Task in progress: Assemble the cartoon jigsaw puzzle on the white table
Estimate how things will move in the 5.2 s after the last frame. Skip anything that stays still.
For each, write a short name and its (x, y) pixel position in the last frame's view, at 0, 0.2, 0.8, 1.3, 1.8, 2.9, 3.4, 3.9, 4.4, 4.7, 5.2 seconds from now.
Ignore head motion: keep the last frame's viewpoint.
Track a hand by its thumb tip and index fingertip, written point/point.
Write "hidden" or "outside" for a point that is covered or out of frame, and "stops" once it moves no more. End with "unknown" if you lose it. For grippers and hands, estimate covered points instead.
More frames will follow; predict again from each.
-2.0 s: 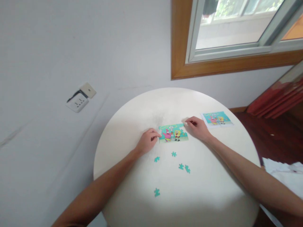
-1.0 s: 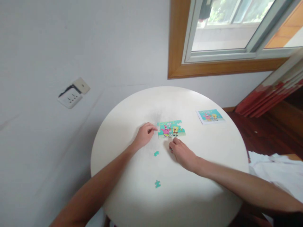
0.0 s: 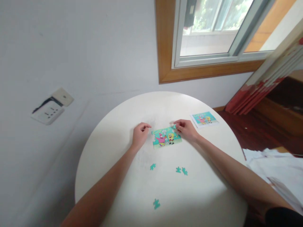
teal jigsaw piece: (185, 171) (185, 171) (185, 171) (185, 171) (185, 171) (185, 171) (185, 171) (185, 171) (186, 168) (186, 168) (188, 131)
right hand: (175, 125)/(174, 125) (174, 126)/(174, 127) (175, 130)/(175, 131) (175, 129)/(176, 131) (176, 130)/(174, 131) (182, 130)/(174, 129) (186, 128)/(177, 128) (183, 141)/(177, 141) (191, 169)/(188, 170) (192, 169)/(188, 171) (189, 131)/(188, 133)

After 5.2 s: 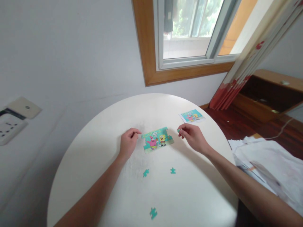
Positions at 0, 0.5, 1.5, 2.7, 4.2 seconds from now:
teal jigsaw piece: (179, 131) (167, 128) (167, 129) (166, 129) hidden
right hand: (180, 131)/(179, 132) (168, 128)/(168, 129) (168, 130)/(168, 131) (167, 130)/(169, 132) (178, 172)/(172, 175)

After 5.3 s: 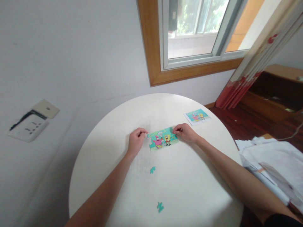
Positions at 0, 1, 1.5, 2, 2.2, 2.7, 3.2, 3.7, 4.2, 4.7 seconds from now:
teal jigsaw piece: (160, 207) (160, 207) (160, 207) (157, 206) (153, 181) (148, 137) (150, 137) stops
left hand: (143, 134)/(147, 133) (144, 134)/(147, 134) (164, 202)/(167, 195) (159, 209)/(162, 210) (157, 206)/(157, 213) (147, 140)/(147, 137) (150, 138)/(150, 137) (150, 137)/(151, 137) (151, 139)/(152, 137) (143, 139)/(150, 137)

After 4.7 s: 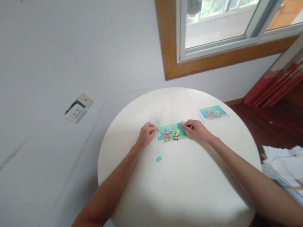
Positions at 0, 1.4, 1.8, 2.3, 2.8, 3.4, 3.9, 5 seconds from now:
cartoon jigsaw puzzle: (171, 132) (171, 132) (171, 132) (171, 132) (171, 132) (170, 132) (191, 132) (225, 126)
teal jigsaw piece: (159, 159) (159, 133) (159, 134) (160, 135) hidden hidden hidden hidden
left hand: (153, 131)/(160, 130) (160, 132)/(158, 132) (159, 133)/(159, 133) (155, 134)/(161, 134) (154, 134)/(160, 133) (162, 143)/(161, 126) (183, 142)/(184, 129) (173, 128)/(170, 119)
right hand: (185, 127)/(183, 130) (184, 128)/(183, 131) (184, 129)/(183, 131) (184, 129)/(183, 131) (184, 128)/(183, 131) (207, 114)/(200, 114) (216, 120)/(212, 113) (184, 127)/(181, 118)

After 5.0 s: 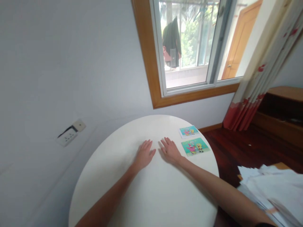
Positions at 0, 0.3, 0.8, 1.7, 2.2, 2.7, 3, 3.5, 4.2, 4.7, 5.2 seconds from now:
cartoon jigsaw puzzle: (195, 146) (195, 146) (195, 146) (194, 146) (150, 156) (147, 158) (147, 163) (145, 163) (145, 163) (144, 164) (145, 166)
left hand: (154, 150)/(153, 142) (149, 160)/(149, 150) (150, 160)/(150, 150) (148, 155)/(149, 158) (146, 171)/(145, 152) (142, 171)/(141, 152) (141, 177)/(140, 157) (145, 161)/(145, 155) (142, 154)/(145, 155) (138, 155)/(144, 153) (140, 180)/(144, 159)
right hand: (162, 148)/(161, 141) (153, 157)/(153, 147) (153, 157)/(153, 148) (197, 148)/(197, 144) (155, 165)/(154, 157) (154, 166)/(151, 150) (152, 167)/(149, 155) (147, 155)/(148, 157) (146, 152)/(147, 154) (149, 152)/(145, 151) (152, 174)/(150, 161)

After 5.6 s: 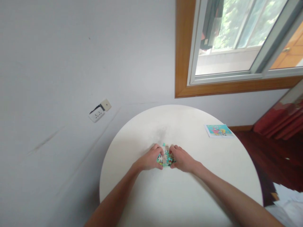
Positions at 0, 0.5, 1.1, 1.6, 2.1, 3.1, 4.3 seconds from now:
left hand: (162, 169)/(163, 156) (163, 170)/(163, 158) (164, 149)/(165, 148) (161, 146)/(166, 143) (159, 163)/(162, 149) (160, 165)/(164, 159) (159, 152)/(160, 154)
right hand: (172, 168)/(170, 154) (170, 167)/(170, 158) (169, 149)/(168, 152) (176, 151)/(169, 147) (175, 164)/(171, 149) (177, 161)/(175, 155) (182, 144)/(180, 146)

